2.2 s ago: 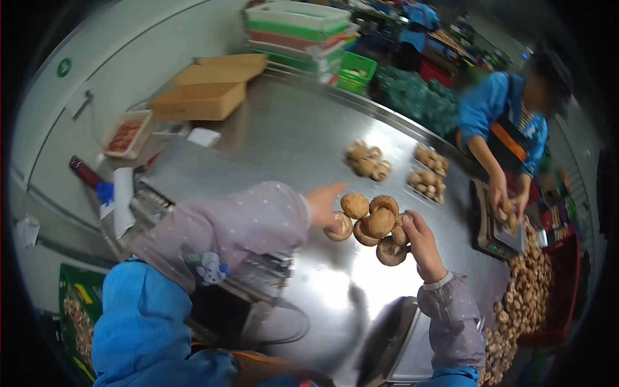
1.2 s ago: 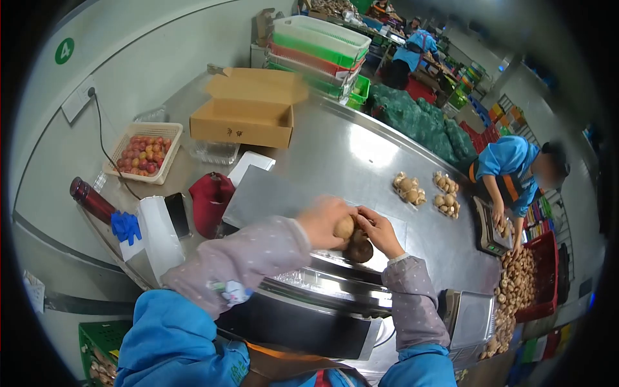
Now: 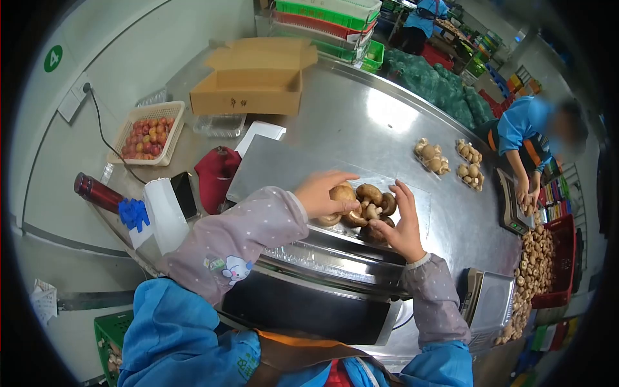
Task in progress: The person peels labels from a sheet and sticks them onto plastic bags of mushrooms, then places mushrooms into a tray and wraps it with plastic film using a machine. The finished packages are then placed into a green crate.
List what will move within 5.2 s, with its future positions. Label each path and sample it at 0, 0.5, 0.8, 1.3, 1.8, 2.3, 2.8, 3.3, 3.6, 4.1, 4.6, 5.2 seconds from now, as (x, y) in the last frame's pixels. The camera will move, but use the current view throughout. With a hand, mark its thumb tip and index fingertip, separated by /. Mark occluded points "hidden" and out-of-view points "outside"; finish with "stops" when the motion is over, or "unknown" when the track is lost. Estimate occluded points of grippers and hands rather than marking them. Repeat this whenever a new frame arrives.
clear tray of brown mushrooms: (360, 210) (366, 213) (368, 213) (357, 215) (356, 216) (356, 216) (355, 215) (355, 215) (356, 215) (329, 307) (323, 314) (320, 375)
clear plastic wrapping film: (324, 261) (324, 261) (324, 261) (324, 261) (331, 274) (329, 269) (333, 266) (364, 190) (355, 209) (328, 293) (325, 296) (338, 251)
left hand: (354, 208)/(358, 177) (361, 222)/(371, 197) (362, 223)/(370, 195) (354, 199)/(358, 181) (270, 237)/(297, 236) (261, 239)/(281, 238) (278, 238)/(302, 236) (277, 143)/(293, 145) (331, 177)/(327, 172) (299, 274)/(286, 290) (280, 282)/(273, 291) (326, 372)/(337, 359)
right hand: (372, 223)/(392, 188) (375, 223)/(389, 197) (372, 220)/(385, 200) (401, 237)/(408, 215) (406, 271)/(398, 262) (394, 216)/(390, 208) (402, 272)/(399, 265) (467, 194)/(458, 190) (384, 198)/(386, 202) (368, 284)/(363, 293) (377, 306)/(372, 314) (311, 356)/(311, 355)

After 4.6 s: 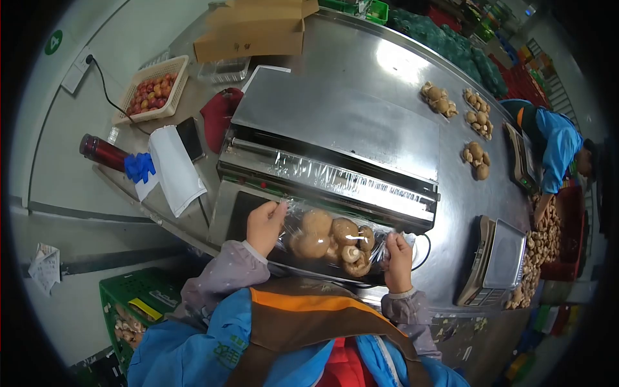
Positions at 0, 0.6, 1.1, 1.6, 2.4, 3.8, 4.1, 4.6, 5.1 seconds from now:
clear tray of brown mushrooms: (332, 242) (328, 317) (268, 383) (122, 377) (135, 348) hidden hidden hidden hidden
clear tray of brown mushrooms: (476, 160) (476, 160) hidden hidden hidden (480, 166) (472, 178) (403, 130) (370, 128)
clear plastic wrapping film: (334, 227) (349, 188) stops
left hand: (285, 208)/(278, 219) (335, 300)/(347, 284) (321, 355)/(337, 313) (128, 380)/(116, 369) (137, 354)/(135, 350) (479, 162)/(460, 141) (471, 180)/(455, 160) (400, 117)/(379, 90) (365, 144)/(369, 96)
right hand: (389, 237)/(384, 246) (320, 301)/(320, 301) outside/(245, 361) (128, 365)/(118, 350) (134, 352)/(121, 342) (476, 185)/(477, 156) (471, 196)/(473, 171) (421, 156)/(423, 125) (373, 168)/(377, 114)

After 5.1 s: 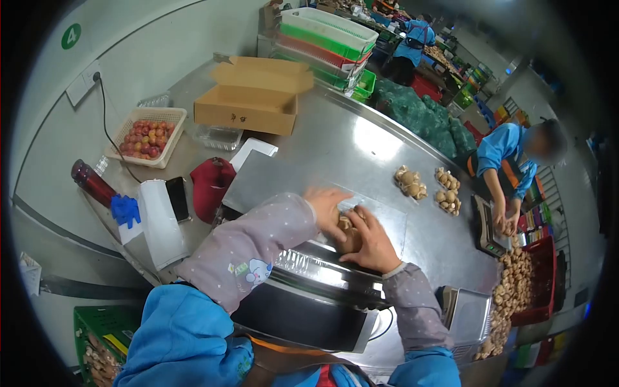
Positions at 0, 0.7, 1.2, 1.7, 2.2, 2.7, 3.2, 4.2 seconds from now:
clear tray of brown mushrooms: (345, 227) (340, 227) (352, 226) (350, 226) (326, 221) (329, 219) (334, 219) (344, 226)
left hand: (339, 237)/(347, 192) (325, 244)/(343, 204) (350, 247)/(356, 201) (350, 244)/(356, 204) (316, 232)/(309, 215) (314, 227)/(317, 215) (325, 233)/(320, 215) (339, 234)/(346, 211)
right hand: (345, 259)/(352, 214) (340, 254)/(355, 210) (375, 211)/(371, 205) (359, 226)/(367, 206) (332, 247)/(333, 210) (336, 232)/(338, 209) (343, 224)/(344, 205) (347, 248)/(356, 212)

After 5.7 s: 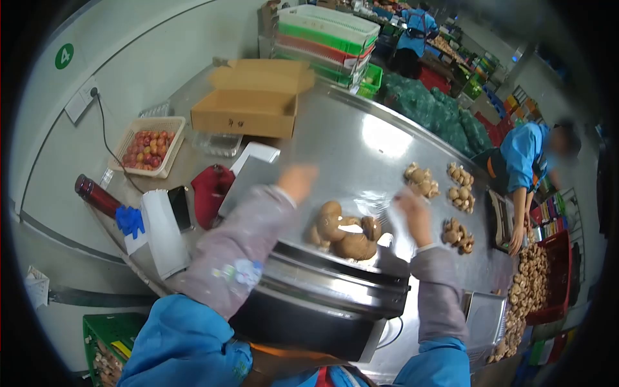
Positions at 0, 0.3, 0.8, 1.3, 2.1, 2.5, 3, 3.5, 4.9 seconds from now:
clear tray of brown mushrooms: (345, 233) (345, 237) (309, 327) (312, 333) outside outside hidden outside hidden
clear plastic wrapping film: (348, 215) (344, 233) (311, 311) (312, 322) hidden hidden hidden hidden hidden
left hand: (315, 173)/(319, 172) (323, 203)/(315, 214) (290, 299)/(270, 315) (267, 298)/(262, 306) (317, 385)/(329, 376) outside unknown
right hand: (406, 204)/(403, 198) (378, 225)/(371, 232) (348, 319)/(347, 321) (365, 325)/(361, 339) (295, 377)/(291, 364) outside/(195, 384) unknown

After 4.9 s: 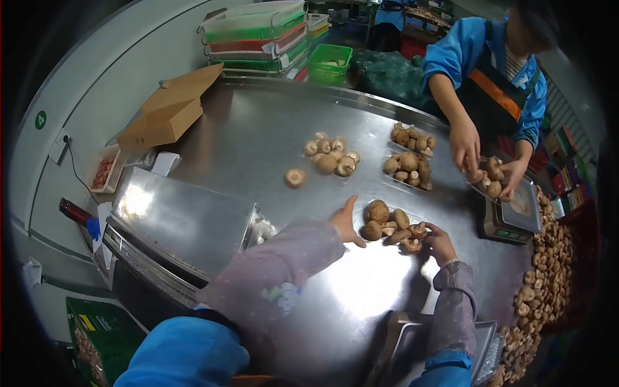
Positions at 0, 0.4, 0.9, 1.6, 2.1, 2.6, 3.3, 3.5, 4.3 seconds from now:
clear tray of brown mushrooms: (392, 227) (372, 243) (178, 216) (175, 228) (160, 229) (169, 228) (158, 224) stops
clear plastic wrapping film: hidden hidden (170, 276) (170, 276) (170, 276) (170, 276) (170, 276) (161, 268) (183, 224)
left hand: (362, 245)/(354, 199) (342, 254)/(343, 202) (148, 227)/(155, 176) (156, 241)/(166, 203) (157, 242)/(165, 202) (152, 242)/(158, 193) (114, 230)/(119, 216) (118, 241)/(124, 238) (160, 196)/(165, 196)
right hand: (424, 238)/(422, 224) (401, 261)/(398, 245) (199, 239)/(207, 225) (186, 221)/(193, 214) (163, 254)/(158, 235) (179, 246)/(195, 224) (189, 302)/(181, 277) (186, 297)/(180, 288) (197, 213)/(205, 217)

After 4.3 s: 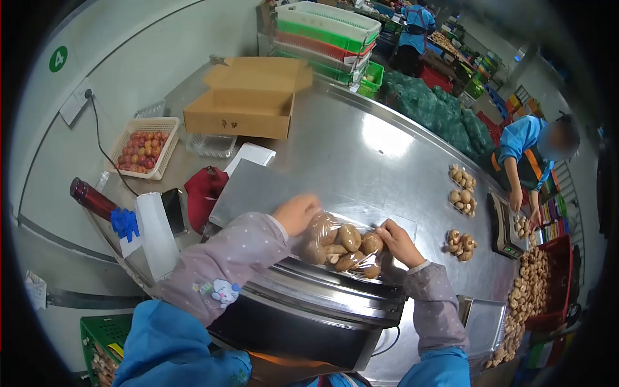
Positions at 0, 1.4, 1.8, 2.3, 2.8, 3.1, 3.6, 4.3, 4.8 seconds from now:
clear tray of brown mushrooms: (342, 246) (291, 365) outside outside hidden outside hidden hidden hidden
clear tray of brown mushrooms: (460, 245) (460, 245) (460, 245) (460, 245) (460, 245) (460, 245) (460, 245) (460, 245) (442, 251)
clear plastic wrapping film: (343, 239) (302, 301) hidden hidden hidden hidden hidden hidden hidden
left hand: (318, 208)/(316, 207) (285, 364)/(285, 358) outside outside unknown
right hand: (377, 230)/(374, 233) (310, 355)/(308, 352) outside/(254, 383) outside outside/(101, 386) outside/(100, 385) outside (480, 243)/(480, 243) (459, 249)/(456, 245)

